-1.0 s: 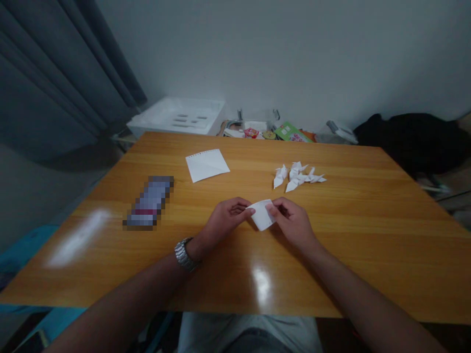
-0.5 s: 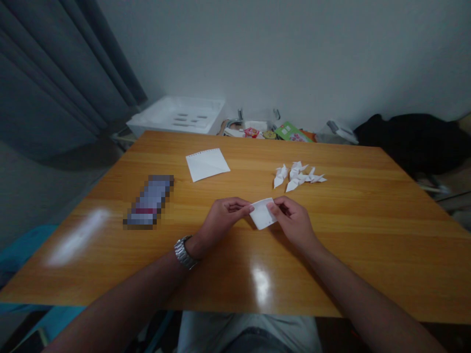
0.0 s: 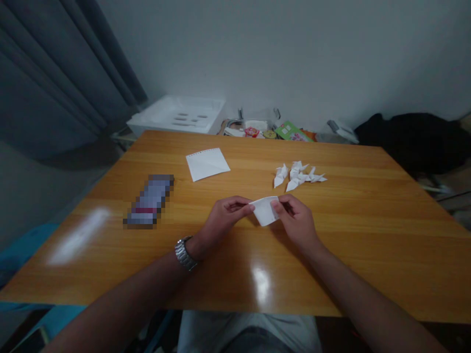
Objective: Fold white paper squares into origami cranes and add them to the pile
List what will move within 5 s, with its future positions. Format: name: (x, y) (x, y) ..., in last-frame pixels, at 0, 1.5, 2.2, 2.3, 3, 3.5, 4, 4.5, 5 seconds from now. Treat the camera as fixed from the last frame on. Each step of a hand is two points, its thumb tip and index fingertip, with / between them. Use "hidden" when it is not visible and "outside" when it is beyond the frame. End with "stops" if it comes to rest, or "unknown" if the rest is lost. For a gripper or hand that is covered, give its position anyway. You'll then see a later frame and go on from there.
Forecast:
folded white paper: (265, 211) (257, 219) (254, 224) (255, 225) (255, 222) (258, 222) (257, 223) (263, 220) (262, 218)
left hand: (256, 208)/(254, 207) (252, 207)/(247, 211) (252, 209)/(247, 214) (253, 211)/(249, 215) (252, 210)/(250, 214) (254, 211)/(253, 211) (254, 215)/(251, 219) stops
right hand: (273, 202)/(272, 208) (265, 208)/(259, 207) (262, 213)/(256, 214) (260, 215)/(255, 216) (261, 214)/(257, 217) (265, 211)/(260, 213) (263, 213)/(259, 211) (267, 207)/(264, 209) (267, 208)/(264, 209)

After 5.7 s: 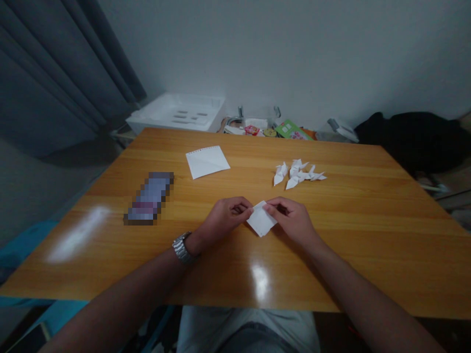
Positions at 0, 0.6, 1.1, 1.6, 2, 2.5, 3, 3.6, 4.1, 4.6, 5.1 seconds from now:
folded white paper: (261, 220) (255, 223) (253, 225) (251, 221) (254, 218) (255, 214) (255, 214) (257, 209) (255, 211) stops
left hand: (253, 211)/(252, 214) (252, 208)/(250, 211) (251, 206)/(249, 211) (247, 203)/(244, 207) (248, 203)/(246, 205) (249, 204)/(247, 205) (248, 202)/(248, 202) (254, 217)/(257, 202) (245, 217)/(255, 206) (250, 223)/(255, 205) (250, 216)/(255, 206)
right hand: (265, 207)/(263, 208) (261, 211)/(259, 213) (261, 213)/(258, 218) (260, 212)/(258, 218) (263, 207)/(262, 215) (265, 206)/(262, 210) (264, 206)/(261, 210) (266, 205)/(263, 209) (266, 207)/(264, 203) (262, 223)/(254, 209) (262, 219)/(256, 214)

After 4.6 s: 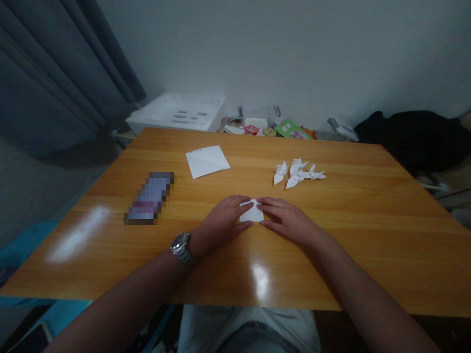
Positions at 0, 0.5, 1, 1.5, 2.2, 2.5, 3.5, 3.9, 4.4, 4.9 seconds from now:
left hand: (250, 222)/(255, 204) (250, 215)/(255, 205) (249, 218)/(249, 187) (240, 214)/(259, 205) (243, 210)/(251, 206) (249, 218)/(252, 205) (255, 225)/(256, 217) (258, 232)/(263, 224) (258, 233)/(263, 224) (256, 233)/(264, 220)
right hand: (263, 222)/(254, 209) (262, 218)/(256, 213) (270, 203)/(268, 207) (274, 200)/(272, 201) (266, 214)/(257, 208) (266, 215)/(257, 208) (273, 206)/(267, 208) (271, 205)/(267, 204) (268, 203)/(268, 203) (267, 203)/(268, 202)

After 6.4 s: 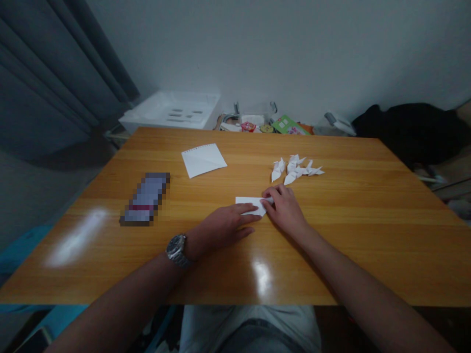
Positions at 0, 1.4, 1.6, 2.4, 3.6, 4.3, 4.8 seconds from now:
right hand: (264, 200)/(264, 199) (264, 199)/(264, 198) (268, 198)/(265, 194) (271, 225)/(263, 214) (286, 206)/(280, 196) (274, 234)/(263, 215) (284, 212)/(274, 200)

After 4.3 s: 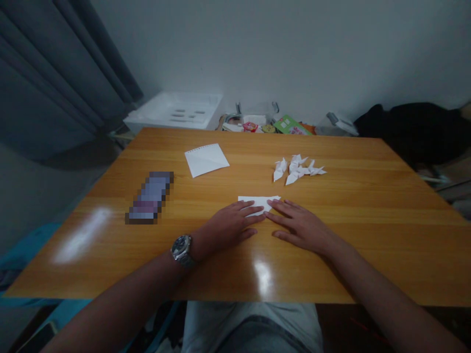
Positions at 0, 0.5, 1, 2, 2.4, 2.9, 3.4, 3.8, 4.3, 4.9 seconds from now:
folded white paper: (259, 205) (259, 204) (259, 204) (249, 198) (249, 196) (249, 196) (249, 197) (258, 198) (259, 196) (263, 205)
left hand: (256, 233)/(267, 218) (256, 232)/(267, 219) (257, 232)/(265, 221) (256, 224)/(259, 205) (255, 221)/(260, 204) (252, 212)/(255, 204) (254, 212)/(256, 205) (255, 208)/(254, 206) (251, 198)/(246, 197) (255, 219)/(259, 207)
right hand: (276, 234)/(265, 215) (286, 211)/(276, 200) (286, 208)/(277, 198) (277, 223)/(271, 217) (270, 216)/(262, 209) (267, 212)/(260, 209) (268, 209)/(263, 207) (270, 207)/(266, 198) (271, 202)/(269, 202) (273, 202)/(268, 199)

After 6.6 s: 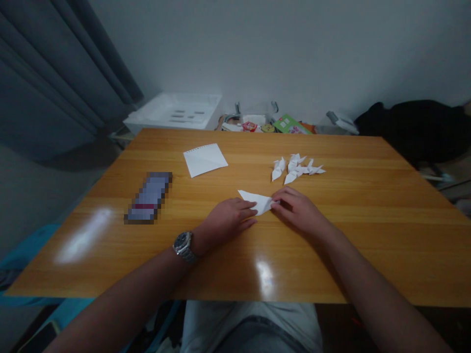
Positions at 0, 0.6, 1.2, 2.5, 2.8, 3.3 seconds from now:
left hand: (255, 221)/(257, 214) (258, 229)/(262, 221) stops

